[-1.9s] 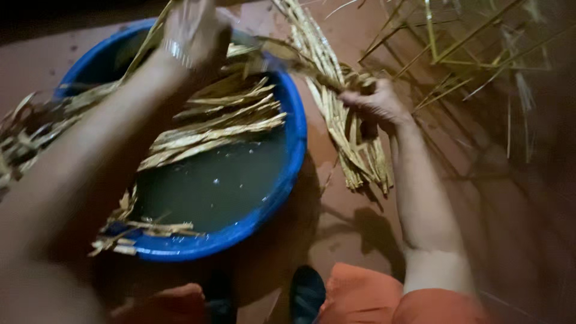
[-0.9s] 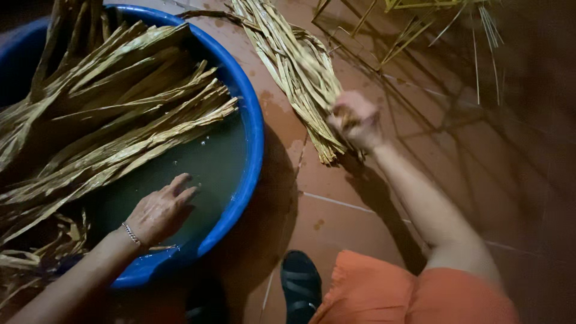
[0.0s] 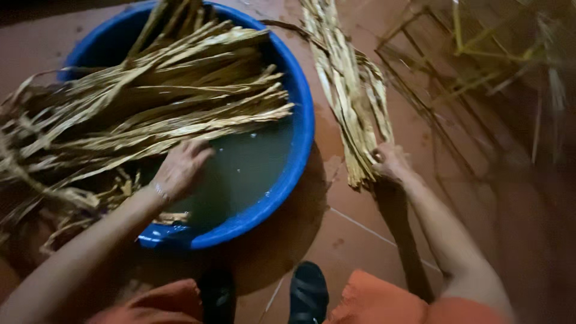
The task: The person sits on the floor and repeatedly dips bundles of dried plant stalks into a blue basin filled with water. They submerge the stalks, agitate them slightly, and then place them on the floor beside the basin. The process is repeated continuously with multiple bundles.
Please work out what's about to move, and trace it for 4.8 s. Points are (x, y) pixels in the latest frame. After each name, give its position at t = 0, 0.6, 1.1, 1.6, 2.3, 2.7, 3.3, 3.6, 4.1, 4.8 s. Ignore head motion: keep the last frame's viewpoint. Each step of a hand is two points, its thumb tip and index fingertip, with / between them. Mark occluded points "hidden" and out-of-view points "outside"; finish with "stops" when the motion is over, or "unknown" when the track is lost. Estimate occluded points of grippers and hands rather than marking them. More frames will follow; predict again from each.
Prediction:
small bunch of long dried stalks: hidden (226, 156) (218, 160) (220, 170) (228, 159) (234, 161) (237, 148) (253, 142) (239, 167) (220, 156)
left hand: (198, 171)/(210, 152) (219, 165)/(221, 162) (209, 177)/(207, 174) (196, 150)/(192, 130) (232, 155)/(233, 159) (228, 169)/(229, 167) (259, 118)/(262, 132) (265, 130)/(261, 135) (225, 185)/(219, 186) (206, 188)/(199, 183)
right hand: (373, 159)/(374, 149) (244, 164)/(249, 164) (239, 135)/(235, 139) (234, 139)/(240, 137) (245, 124)/(239, 130) (244, 143)/(240, 142) (258, 111)/(245, 115) (285, 94)/(278, 92) (290, 78)/(286, 82) (255, 114)/(257, 118)

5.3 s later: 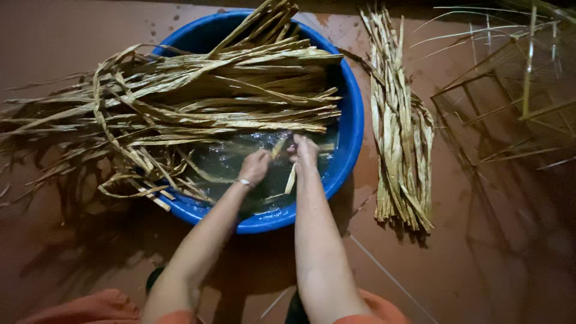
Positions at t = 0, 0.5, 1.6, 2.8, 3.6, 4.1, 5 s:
small bunch of long dried stalks: (275, 153) (282, 161) (293, 168) (289, 165) (285, 156) (286, 160) (297, 171)
left hand: (269, 157)/(270, 158) (279, 158)/(282, 162) (296, 167)/(292, 166) (270, 166)/(271, 162) (280, 156)/(282, 161) (277, 151)/(281, 152) (297, 149)/(297, 158)
right hand: (296, 136)/(296, 137) (292, 141)/(294, 143) (316, 132)/(311, 135) (338, 130)/(337, 138) (309, 128)/(308, 132) (300, 133)/(301, 135) (300, 139)/(296, 143)

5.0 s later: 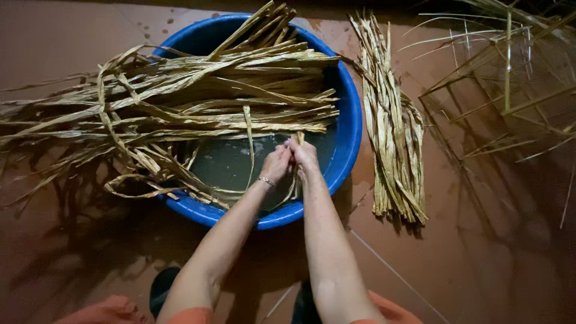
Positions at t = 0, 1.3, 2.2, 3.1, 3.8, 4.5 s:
small bunch of long dried stalks: (290, 171) (278, 169) (278, 184) (282, 192) (287, 174) (270, 174)
left hand: (288, 150)/(289, 158) (240, 181)/(236, 179) (275, 150)/(273, 138) (266, 138)/(270, 141) (289, 155)/(287, 160) (251, 181)/(249, 183)
right hand: (291, 139)/(288, 144) (414, 103)/(407, 107) (281, 146)/(286, 145) (278, 146)/(280, 142) (293, 137)/(292, 140) (348, 108)/(342, 111)

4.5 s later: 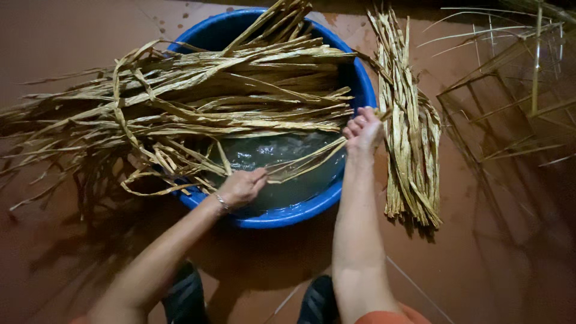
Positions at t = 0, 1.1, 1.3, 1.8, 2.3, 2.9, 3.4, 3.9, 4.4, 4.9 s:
small bunch of long dried stalks: (284, 171) (286, 180) (286, 178) (285, 171) (288, 171) (298, 174) (294, 174) stops
left hand: (265, 178)/(262, 179) (280, 161)/(281, 161) (277, 160)/(278, 162) (263, 154)/(262, 155) (261, 144)/(260, 130) (301, 153)/(303, 157) (296, 155)/(299, 157) (293, 152)/(294, 155) (294, 151)/(295, 156) (290, 147)/(294, 149)
right hand: (365, 107)/(359, 111) (327, 135)/(325, 139) (318, 131)/(315, 134) (321, 131)/(323, 137) (307, 136)/(314, 138) (310, 133)/(310, 137) (311, 132)/(309, 138) (310, 131)/(308, 134) (312, 130)/(317, 137) (315, 124)/(313, 138)

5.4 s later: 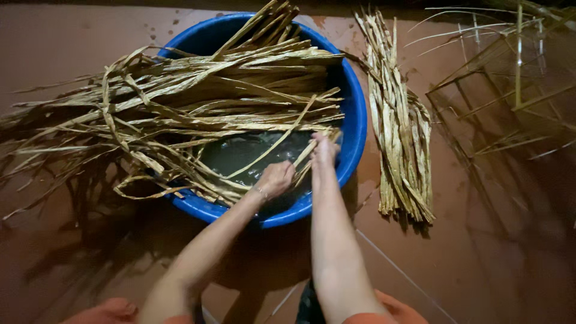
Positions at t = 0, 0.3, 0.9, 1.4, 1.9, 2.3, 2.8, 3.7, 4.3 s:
small bunch of long dried stalks: (292, 177) (272, 176) (265, 178) (287, 185) (283, 187) (288, 182) (286, 182) (270, 166) (282, 176)
left hand: (292, 167)/(289, 173) (262, 178)/(258, 181) (223, 192)/(223, 190) (286, 150)/(281, 143) (275, 164)/(275, 165) (290, 156)/(288, 157) (292, 165)/(286, 167) (240, 170)/(243, 148) (299, 178)/(299, 169)
right hand: (313, 133)/(315, 137) (333, 119)/(329, 122) (341, 118)/(336, 119) (309, 135)/(309, 145) (300, 139)/(299, 141) (289, 145)/(293, 144) (306, 133)/(306, 140) (389, 102)/(378, 105) (397, 110)/(389, 114)

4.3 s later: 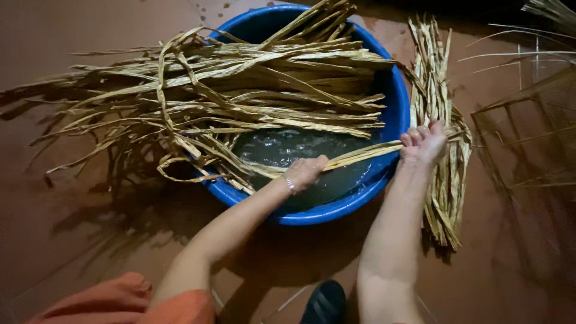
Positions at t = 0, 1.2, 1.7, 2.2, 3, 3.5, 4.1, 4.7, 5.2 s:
small bunch of long dried stalks: (306, 169) (276, 164) (291, 137) (309, 164) (296, 165) (292, 155) (282, 157) (275, 159) (247, 164)
left hand: (323, 173)/(325, 165) (275, 159)/(275, 161) (289, 142)/(282, 132) (307, 172)/(299, 174) (255, 188)/(258, 175) (252, 155)/(251, 154) (278, 171)/(272, 163) (213, 164)/(214, 162) (303, 162)/(295, 152)
right hand: (436, 118)/(428, 122) (345, 106)/(371, 102) (307, 125)/(291, 131) (337, 130)/(329, 134) (358, 127)/(350, 130) (348, 128)/(346, 132) (302, 131)/(297, 134) (339, 135)/(334, 137) (313, 139)/(312, 137)

